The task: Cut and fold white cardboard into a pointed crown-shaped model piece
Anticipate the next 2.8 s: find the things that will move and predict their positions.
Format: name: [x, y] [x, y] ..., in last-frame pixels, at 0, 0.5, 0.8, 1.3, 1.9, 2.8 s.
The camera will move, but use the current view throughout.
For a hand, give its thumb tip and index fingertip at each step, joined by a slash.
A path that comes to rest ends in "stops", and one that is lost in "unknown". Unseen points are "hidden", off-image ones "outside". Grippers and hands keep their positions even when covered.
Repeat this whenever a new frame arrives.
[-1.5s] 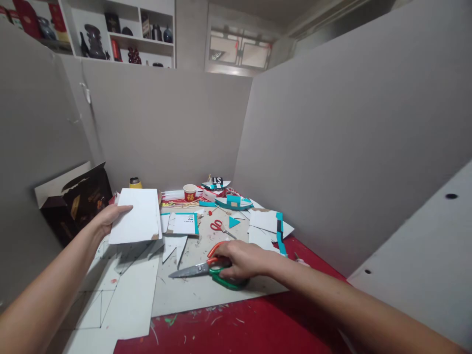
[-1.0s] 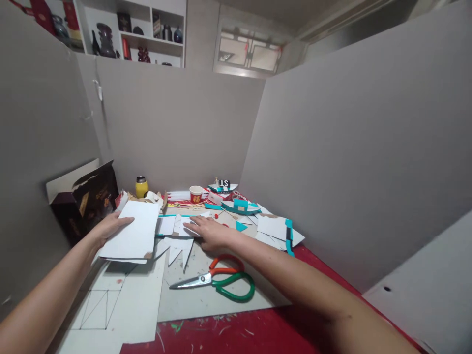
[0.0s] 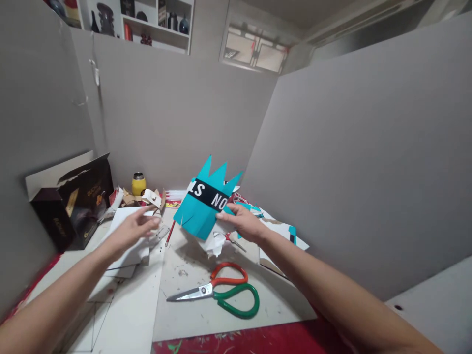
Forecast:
teal crown-shaped cardboard piece: [205, 201] [165, 202] [157, 202] [163, 209] [170, 218] [187, 217]
folded white cardboard with teal edge: [216, 239] [236, 194] [258, 186] [250, 172] [248, 177] [241, 188]
left hand: [160, 220]/[156, 208] [166, 218]/[163, 214] [160, 217]/[159, 212] unknown
right hand: [216, 216]/[214, 216] [245, 196]/[245, 181] [265, 186]/[264, 169] [257, 176]/[252, 163] [233, 179]/[232, 177] [181, 199]/[177, 202]

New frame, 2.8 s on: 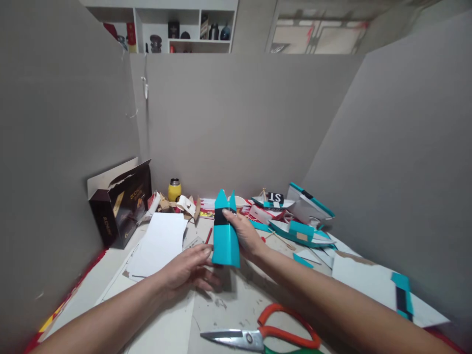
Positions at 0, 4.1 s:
teal crown-shaped cardboard piece: [226, 231] [206, 208]
left hand: [211, 249]/[219, 251] [190, 263]/[191, 253]
right hand: [221, 210]/[215, 213] [190, 257]/[187, 256]

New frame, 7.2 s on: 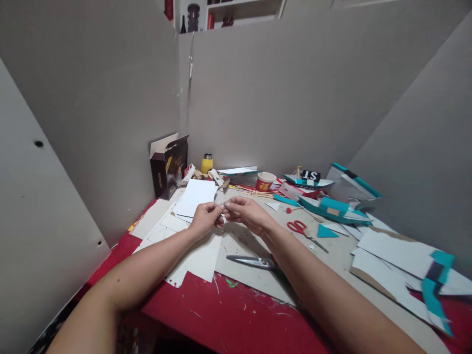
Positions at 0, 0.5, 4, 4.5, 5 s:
left hand: [224, 205]/[225, 213] [227, 202]/[226, 212] [238, 219]/[232, 231] [242, 220]/[234, 230] unknown

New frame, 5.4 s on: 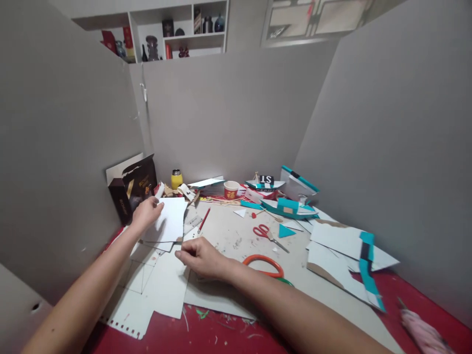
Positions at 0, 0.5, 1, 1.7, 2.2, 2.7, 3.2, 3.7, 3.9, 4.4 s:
stack of white cardboard sheets: [165, 220] [167, 221] [184, 217] [195, 217] [194, 219] [177, 204] [173, 198] [186, 210] [199, 223] [199, 222]
left hand: [168, 207]/[164, 207] [164, 210]/[163, 209] [182, 208]/[181, 202] [191, 215]/[194, 211] [185, 208]/[189, 209] [166, 197]/[170, 198] [160, 194]/[167, 195] [178, 202]/[182, 203] [190, 211]/[195, 213] [191, 213]/[193, 211]
right hand: [179, 255]/[194, 262] [183, 243]/[192, 253] [203, 205]/[203, 214] [203, 213]/[201, 213] [202, 212]/[201, 213] [210, 203]/[208, 216] [200, 212]/[206, 223] [200, 212]/[203, 219] [204, 209]/[201, 212] [210, 205]/[208, 208]

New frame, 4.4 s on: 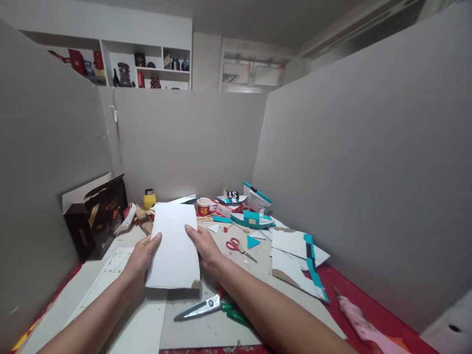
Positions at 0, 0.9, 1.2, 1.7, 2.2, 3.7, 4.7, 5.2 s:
stack of white cardboard sheets: [175, 246] [170, 256] [174, 254] [173, 265] [174, 260] [179, 256] [168, 236] [166, 225]
left hand: [166, 237]/[169, 234] [144, 227]/[148, 227] [144, 232]/[146, 234] [162, 242]/[160, 234] [165, 241]/[162, 234] [172, 246]/[171, 240] [160, 237]/[165, 237] [150, 236]/[152, 235]
right hand: [185, 226]/[183, 229] [183, 234]/[183, 233] [186, 230]/[188, 225] [183, 234]/[182, 228] [180, 235]/[176, 236] [181, 235]/[182, 231] [179, 243]/[180, 244] [194, 222]/[196, 225]

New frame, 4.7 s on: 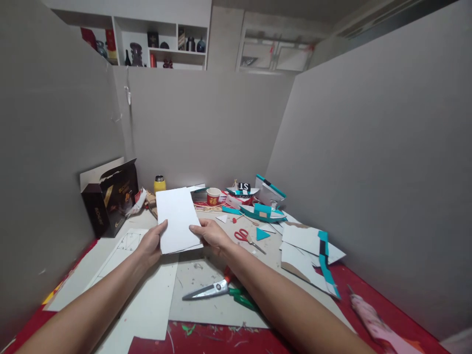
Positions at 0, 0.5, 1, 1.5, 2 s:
stack of white cardboard sheets: [178, 220] [176, 210] [175, 220] [189, 232] [194, 233]
left hand: [170, 221]/[175, 221] [160, 218]/[161, 218] [164, 218]/[168, 217] [181, 229]/[182, 223] [185, 226]/[188, 224]
right hand: [188, 227]/[190, 228] [204, 209]/[206, 212] [189, 221]/[198, 226] [196, 213]/[194, 212] [196, 216]/[194, 215]

